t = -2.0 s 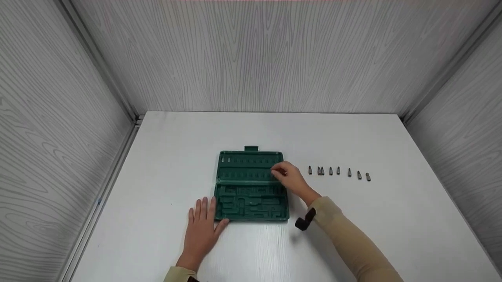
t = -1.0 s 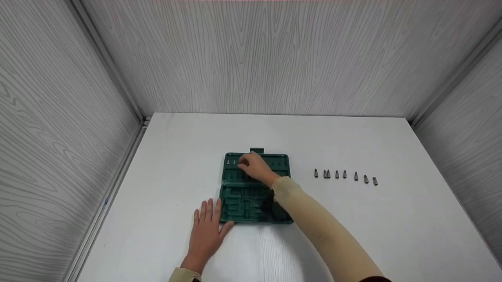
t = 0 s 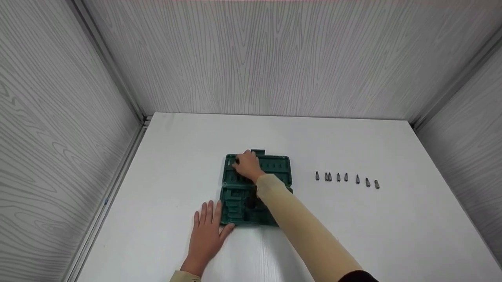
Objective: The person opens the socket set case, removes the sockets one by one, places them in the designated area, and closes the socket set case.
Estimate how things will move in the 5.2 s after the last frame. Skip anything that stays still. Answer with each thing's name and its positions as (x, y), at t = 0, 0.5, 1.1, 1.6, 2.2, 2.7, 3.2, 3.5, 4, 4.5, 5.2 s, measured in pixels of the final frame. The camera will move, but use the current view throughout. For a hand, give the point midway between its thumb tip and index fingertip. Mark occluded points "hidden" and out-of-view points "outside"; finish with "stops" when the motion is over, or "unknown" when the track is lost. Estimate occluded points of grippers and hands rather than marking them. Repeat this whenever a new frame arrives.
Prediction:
small metal bit socket: hidden hidden hidden hidden hidden hidden (313, 171) (340, 175) (387, 181) (391, 186) (386, 185)
right hand: (231, 158) (231, 158) (232, 157) (233, 156) (250, 163) (275, 165) (307, 170) (334, 174) (379, 177) (383, 183) (381, 181)

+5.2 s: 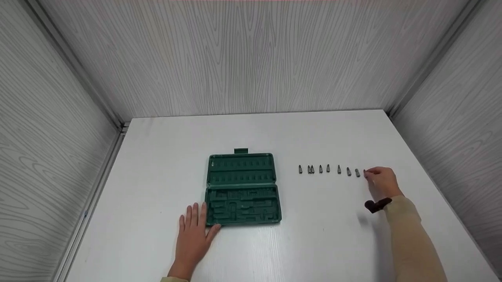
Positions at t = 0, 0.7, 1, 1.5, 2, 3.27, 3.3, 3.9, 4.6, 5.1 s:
right hand: (361, 169) (362, 164) (340, 168) (304, 171) (271, 172) (216, 160) (215, 159) (209, 157) stops

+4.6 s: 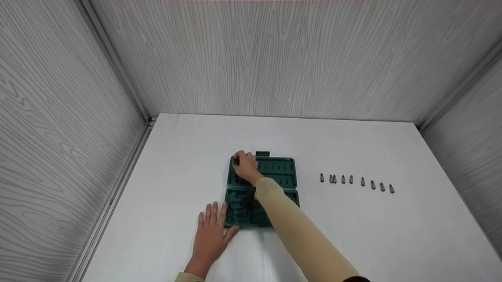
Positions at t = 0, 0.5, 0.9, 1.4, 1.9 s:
small metal bit socket: hidden hidden hidden (246, 157) (262, 169)
right hand: (231, 157) (229, 160) (232, 157) (242, 157) (255, 167)

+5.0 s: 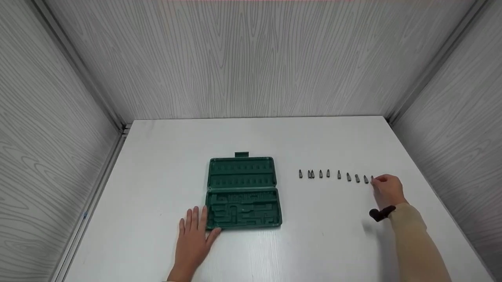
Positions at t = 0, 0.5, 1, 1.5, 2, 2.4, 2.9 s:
right hand: (369, 177) (370, 176) (368, 173) (341, 170) (304, 167) (282, 161) (275, 153)

